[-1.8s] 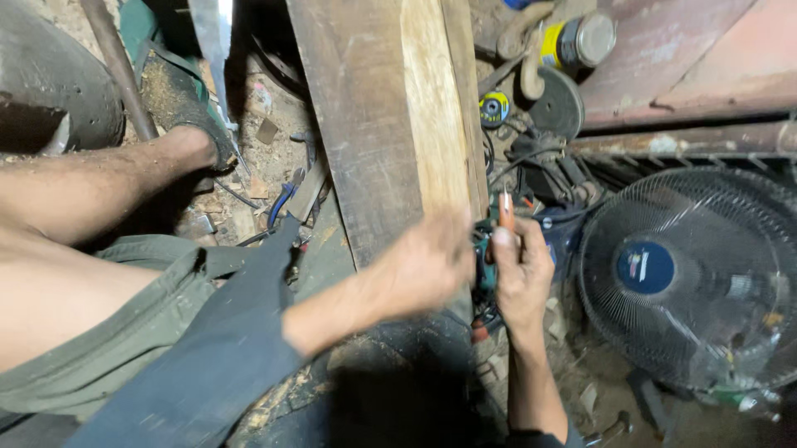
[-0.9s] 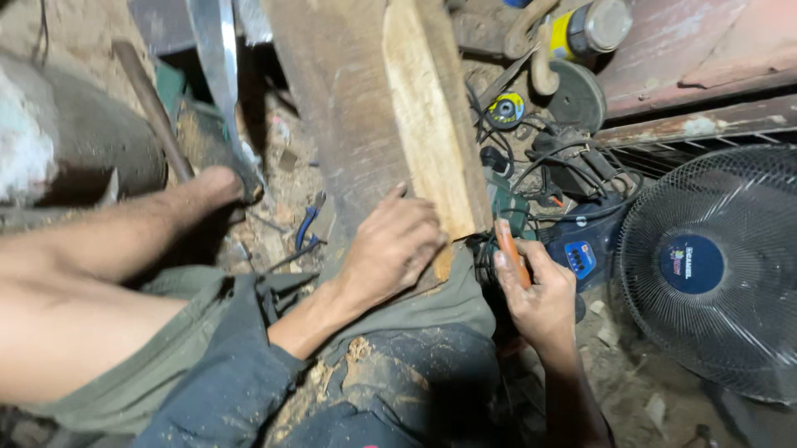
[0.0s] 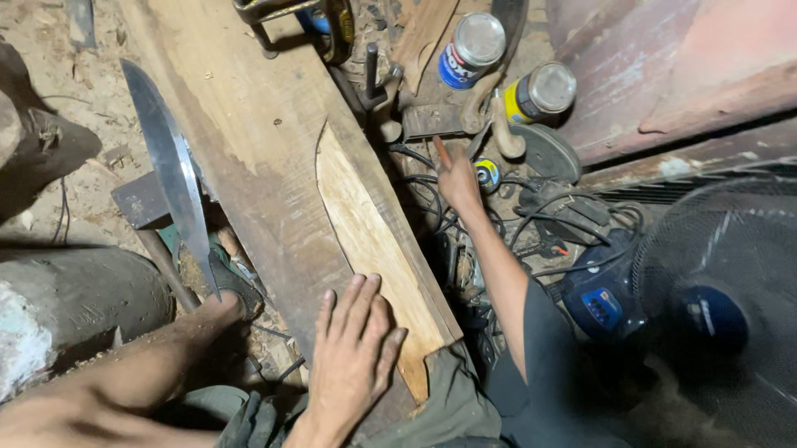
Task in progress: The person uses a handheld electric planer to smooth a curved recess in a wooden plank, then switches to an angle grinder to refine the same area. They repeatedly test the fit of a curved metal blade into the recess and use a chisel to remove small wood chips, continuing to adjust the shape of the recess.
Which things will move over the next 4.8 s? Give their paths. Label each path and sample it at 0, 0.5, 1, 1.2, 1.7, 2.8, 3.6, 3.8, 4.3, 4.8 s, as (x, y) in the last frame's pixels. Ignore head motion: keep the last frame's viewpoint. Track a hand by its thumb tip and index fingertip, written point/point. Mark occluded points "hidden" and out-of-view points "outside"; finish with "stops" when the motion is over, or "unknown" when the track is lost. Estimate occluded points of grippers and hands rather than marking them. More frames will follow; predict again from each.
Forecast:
small orange-handled chisel: (442, 153) (444, 137) (445, 121) stops
curved steel knife blade: (168, 159) (168, 159) (168, 159) (168, 159) (168, 159) (395, 304) (394, 260) (393, 255) (394, 233) (390, 249)
left hand: (400, 334)/(384, 298) (392, 320)/(386, 292) (391, 325)/(386, 297) (388, 324)/(382, 294) (207, 255)/(185, 248) (456, 429)/(453, 404) (408, 298)/(398, 273) (409, 300)/(396, 270) (417, 288)/(403, 251) (416, 291)/(400, 252)
right hand: (445, 167)/(447, 144) (453, 129)/(455, 93) (448, 106)/(461, 85) (444, 136)/(446, 129) (473, 250)/(467, 242) (474, 424)/(457, 401) (459, 374)/(451, 393) (455, 363)/(450, 388) (458, 359)/(454, 386) (460, 368)/(460, 401)

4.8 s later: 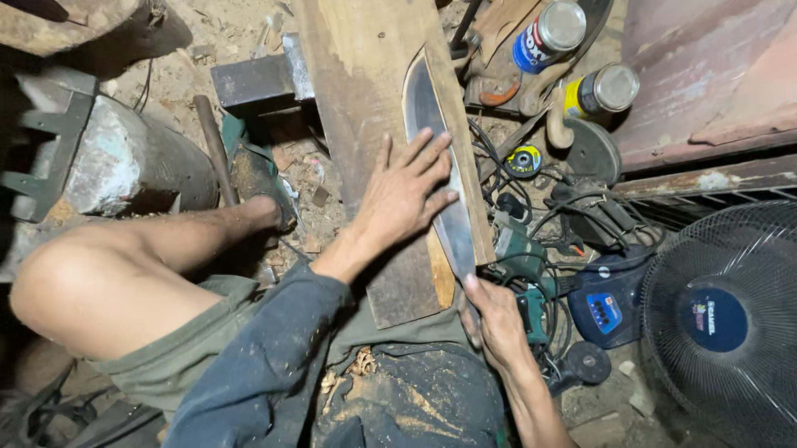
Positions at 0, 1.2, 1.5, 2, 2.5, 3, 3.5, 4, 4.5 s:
curved steel knife blade: (438, 168) (451, 209) (445, 218) (444, 213) (442, 177) (441, 168) (433, 170) (432, 192) (432, 176)
left hand: (454, 206)/(448, 170) (411, 92)/(421, 77) (395, 78)/(405, 50) (443, 225)/(432, 188) (440, 160)/(425, 116) (429, 171)/(412, 134) (388, 150)/(384, 121) (372, 152)/(367, 124) (373, 154)/(367, 128)
right hand: (474, 288)/(465, 321) (496, 330)/(487, 356) (487, 334)/(473, 359) (473, 329)/(460, 354) (472, 278)/(460, 298) (465, 290)/(458, 310) (462, 287)/(456, 309) (465, 309)/(460, 333) (456, 282)/(450, 303)

